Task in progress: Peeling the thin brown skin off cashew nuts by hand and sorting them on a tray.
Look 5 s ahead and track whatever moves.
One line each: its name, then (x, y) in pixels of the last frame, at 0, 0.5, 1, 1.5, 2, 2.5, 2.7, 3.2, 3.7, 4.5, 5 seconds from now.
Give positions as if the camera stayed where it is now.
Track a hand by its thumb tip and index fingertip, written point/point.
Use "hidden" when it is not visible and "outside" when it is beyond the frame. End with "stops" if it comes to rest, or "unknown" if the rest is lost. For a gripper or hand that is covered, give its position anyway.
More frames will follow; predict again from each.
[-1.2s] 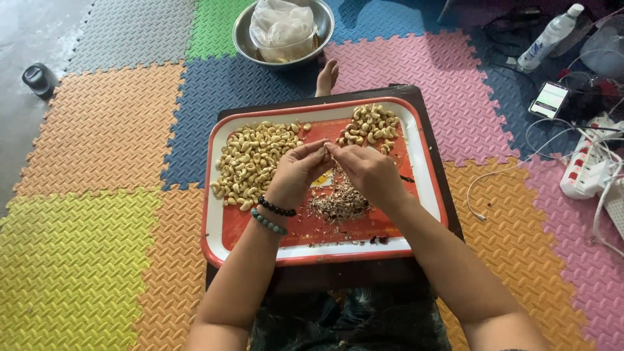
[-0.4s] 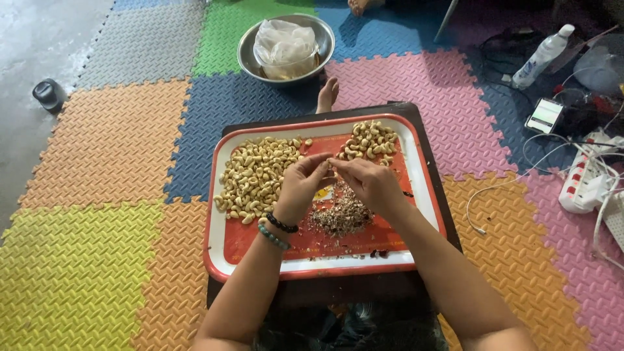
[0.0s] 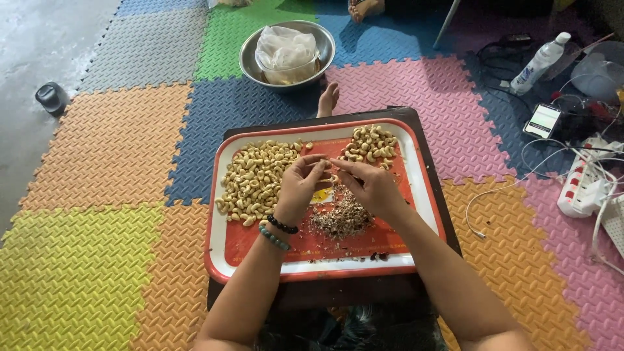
cashew nut: (329, 162) (331, 162) (332, 161) (332, 161) (334, 161) (329, 154) (327, 151) (321, 144) stops
small dark peeling knife: (357, 178) (359, 176) (357, 177) (360, 174) (364, 171) (386, 151) (383, 154) (360, 168) (368, 169) (357, 173) (403, 194)
left hand: (322, 163)/(324, 157) (332, 167)/(328, 159) (332, 170)/(328, 161) (332, 167)/(327, 162) (324, 161)/(326, 162) (320, 163)/(319, 157) (340, 178)/(339, 170) (330, 163)/(333, 160) stops
right hand: (340, 173)/(332, 161) (344, 169)/(336, 155) (341, 171)/(336, 157) (340, 169)/(335, 158) (346, 163)/(340, 150) (371, 151)/(372, 128) (369, 150)/(369, 126) (341, 169)/(340, 144) (351, 159)/(342, 147) (339, 166)/(336, 152) (340, 165)/(333, 154)

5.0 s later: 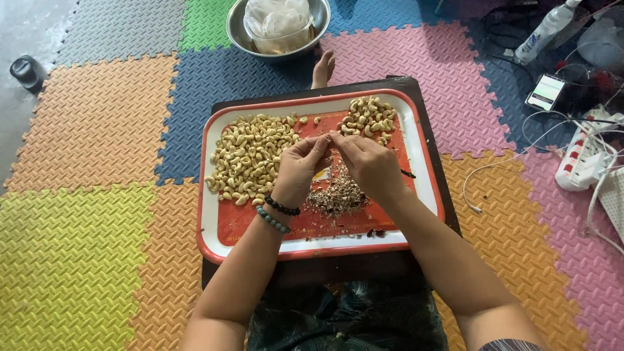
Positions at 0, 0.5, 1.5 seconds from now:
small dark peeling knife: (404, 173) (356, 155) (354, 159)

